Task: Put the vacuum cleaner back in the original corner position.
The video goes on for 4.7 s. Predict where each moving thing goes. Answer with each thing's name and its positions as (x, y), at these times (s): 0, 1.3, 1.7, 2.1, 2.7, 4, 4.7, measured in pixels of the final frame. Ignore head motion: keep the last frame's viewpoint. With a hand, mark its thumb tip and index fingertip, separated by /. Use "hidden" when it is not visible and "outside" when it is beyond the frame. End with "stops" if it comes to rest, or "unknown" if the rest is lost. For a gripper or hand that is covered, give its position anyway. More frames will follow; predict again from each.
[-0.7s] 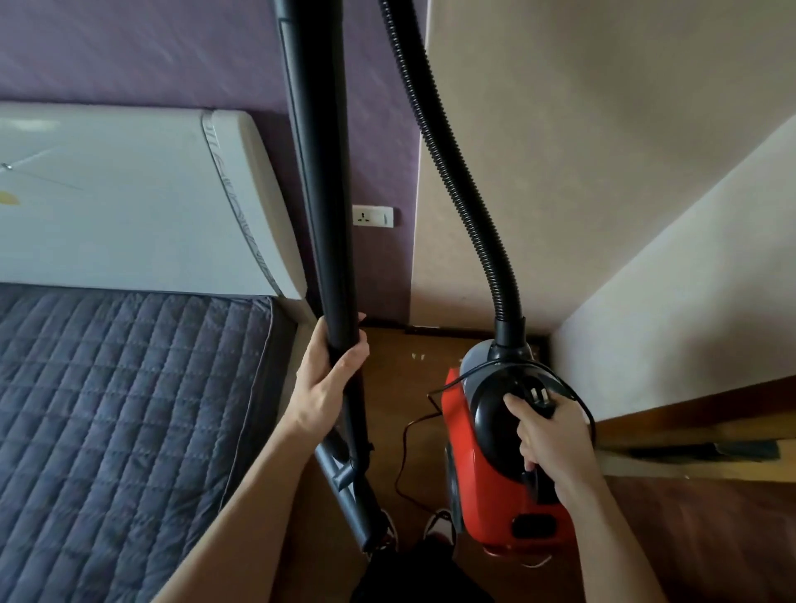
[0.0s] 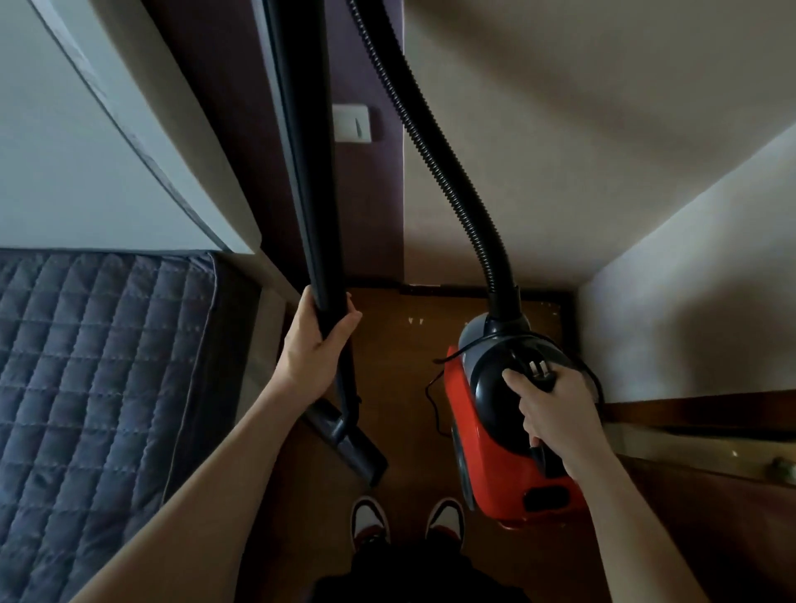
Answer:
red and black canister vacuum cleaner: (510, 429) (425, 395) (430, 396) (430, 396) (428, 396) (424, 418) (433, 407)
black vacuum wand with floor nozzle: (321, 249) (372, 335) (381, 335) (377, 332) (370, 310) (403, 286) (432, 281)
left hand: (355, 316)/(350, 310) (384, 332)/(380, 327) (394, 331)/(389, 326) (390, 326)/(385, 322) (384, 310)/(377, 308) (412, 297)/(409, 283) (440, 294)/(433, 278)
right hand: (506, 375)/(519, 399) (416, 362)/(420, 370) (438, 365)/(447, 379) (436, 388)/(445, 379) (420, 367)/(419, 367) (416, 382)/(415, 385) (431, 373)/(430, 371)

